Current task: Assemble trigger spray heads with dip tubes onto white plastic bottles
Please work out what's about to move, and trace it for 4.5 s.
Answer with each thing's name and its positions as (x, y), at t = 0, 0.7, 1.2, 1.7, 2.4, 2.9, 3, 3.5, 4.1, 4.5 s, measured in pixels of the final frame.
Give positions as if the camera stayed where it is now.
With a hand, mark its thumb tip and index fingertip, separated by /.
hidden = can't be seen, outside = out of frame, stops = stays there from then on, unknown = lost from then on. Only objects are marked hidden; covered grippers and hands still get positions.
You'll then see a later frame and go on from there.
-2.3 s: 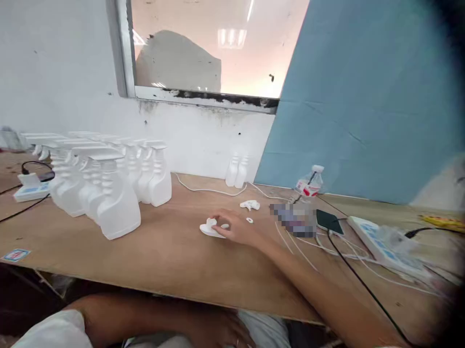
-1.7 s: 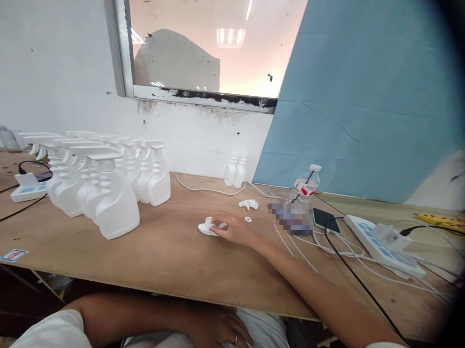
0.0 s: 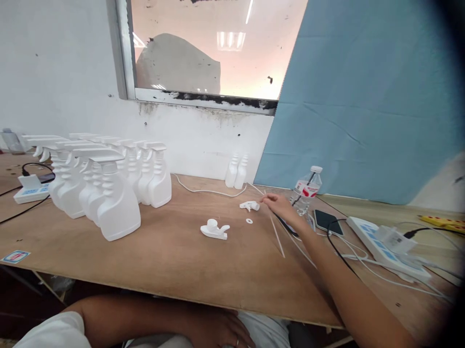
thin white dip tube: (276, 231) (258, 194) (242, 186) (235, 189) (228, 192) (223, 190) (222, 189) (220, 191) (222, 192) (225, 194)
right hand: (263, 201)/(261, 200) (229, 204)/(224, 208) (218, 209)/(219, 213) (213, 214)/(214, 219) (211, 216)/(211, 220) (210, 216)/(212, 221) (210, 215)/(212, 221) (208, 216)/(212, 221) stops

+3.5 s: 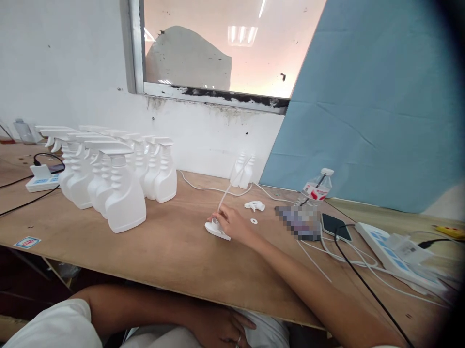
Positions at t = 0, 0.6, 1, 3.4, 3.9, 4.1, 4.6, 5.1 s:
white plastic bottle: (237, 172) (237, 172) (237, 172) (238, 169) (235, 169) (232, 169) (236, 196) (227, 200)
right hand: (214, 214)/(217, 219) (214, 216)/(216, 222) (215, 215)/(216, 222) (230, 182)/(232, 170) (229, 182)/(231, 174) (230, 178)/(233, 170) (239, 215)/(240, 208) (238, 224)/(233, 213)

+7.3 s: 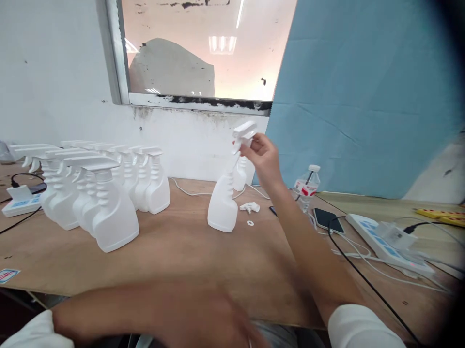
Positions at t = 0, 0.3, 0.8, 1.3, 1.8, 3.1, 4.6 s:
white trigger spray head: (244, 133) (228, 158) (224, 160) (224, 163) (223, 164) stops
white plastic bottle: (223, 205) (223, 205) (222, 206) (220, 207) (219, 209) (217, 208) (214, 208)
left hand: (236, 346)/(254, 340) (215, 168)/(217, 167) (221, 161)/(221, 155) (218, 162)/(222, 158) (215, 162)/(220, 159) stops
right hand: (241, 145)/(245, 139) (225, 166)/(232, 163) (229, 167)/(225, 166) (229, 170)/(221, 170) (220, 180)/(214, 172) (222, 175)/(223, 169) (221, 174)/(217, 171)

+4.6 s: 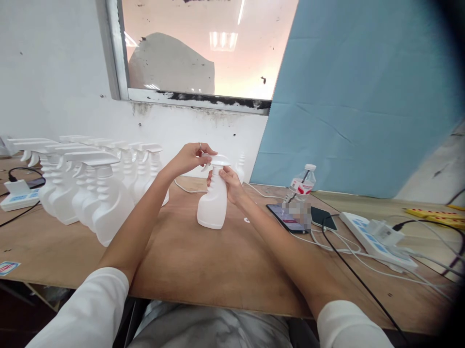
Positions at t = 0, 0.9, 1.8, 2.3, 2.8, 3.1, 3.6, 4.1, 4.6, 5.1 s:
white trigger spray head: (219, 161) (221, 163) (162, 156) stops
white plastic bottle: (212, 204) (220, 190) (160, 193) stops
white trigger spray head: (244, 204) (244, 204) (244, 204) (244, 204) (227, 213) (215, 219) (214, 219) (217, 223) stops
small white ring gasket: (246, 219) (246, 219) (246, 219) (246, 219) (246, 219) (246, 219) (245, 221) (240, 220) (221, 218) hidden
left hand: (212, 159)/(215, 157) (242, 220)/(236, 224) (190, 211)/(190, 208) (191, 210)/(189, 211) (210, 219)/(213, 208) (214, 227)/(218, 216) (213, 227)/(209, 220) (213, 232)/(212, 223) (215, 229)/(215, 225) (215, 230)/(216, 219)
right hand: (220, 171)/(216, 168) (212, 182)/(212, 177) (162, 182)/(171, 172) (210, 204)/(206, 194) unknown

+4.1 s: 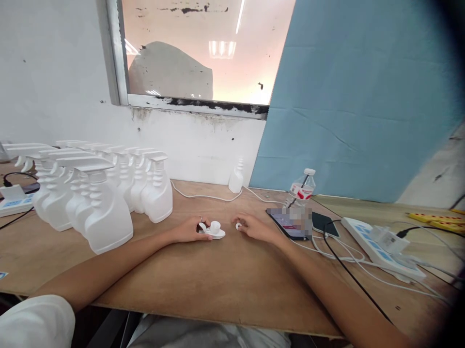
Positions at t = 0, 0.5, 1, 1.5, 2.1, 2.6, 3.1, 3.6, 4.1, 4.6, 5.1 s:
small white ring gasket: (238, 226) (218, 224) hidden hidden hidden hidden hidden hidden hidden hidden hidden
thin white dip tube: (304, 251) (304, 251) (304, 251) (304, 251) (304, 251) (277, 248) (260, 245) (250, 244) (243, 235) (243, 195) (236, 201)
right hand: (238, 227)/(233, 226) (223, 223)/(218, 224) (219, 239)/(216, 229) (217, 238)/(213, 231) (215, 238)/(210, 228) (246, 216)/(244, 213) (277, 232)/(275, 233) (248, 235)/(250, 233) (244, 238)/(250, 239) (237, 207)/(234, 204) (231, 212)/(227, 213)

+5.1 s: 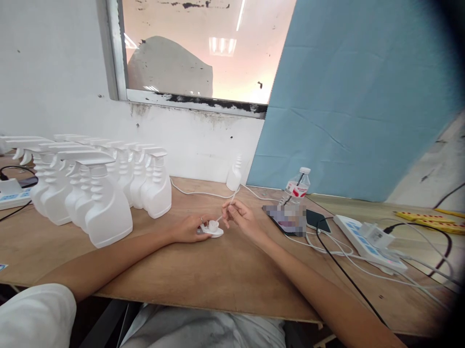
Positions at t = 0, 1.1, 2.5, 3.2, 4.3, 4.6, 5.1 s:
white trigger spray head: (212, 229) (213, 228) (230, 227) (227, 223) (418, 104) (387, 106) (242, 157)
thin white dip tube: (235, 195) (225, 189) (259, 201) (263, 214) (309, 143) (298, 148) hidden
white plastic bottle: (234, 175) (234, 175) (239, 173) (233, 177) (224, 201) stops
left hand: (209, 235)/(217, 221) (209, 235)/(215, 226) (239, 191)/(242, 180) (233, 191)/(236, 181) (208, 215)/(203, 212) (209, 216)/(204, 212) (213, 222)/(204, 215)
right hand: (229, 207)/(225, 208) (214, 215)/(219, 220) (240, 231)/(225, 222) (234, 231)/(228, 220) (400, 120)/(370, 116) (374, 122)/(350, 119) (239, 168)/(236, 166)

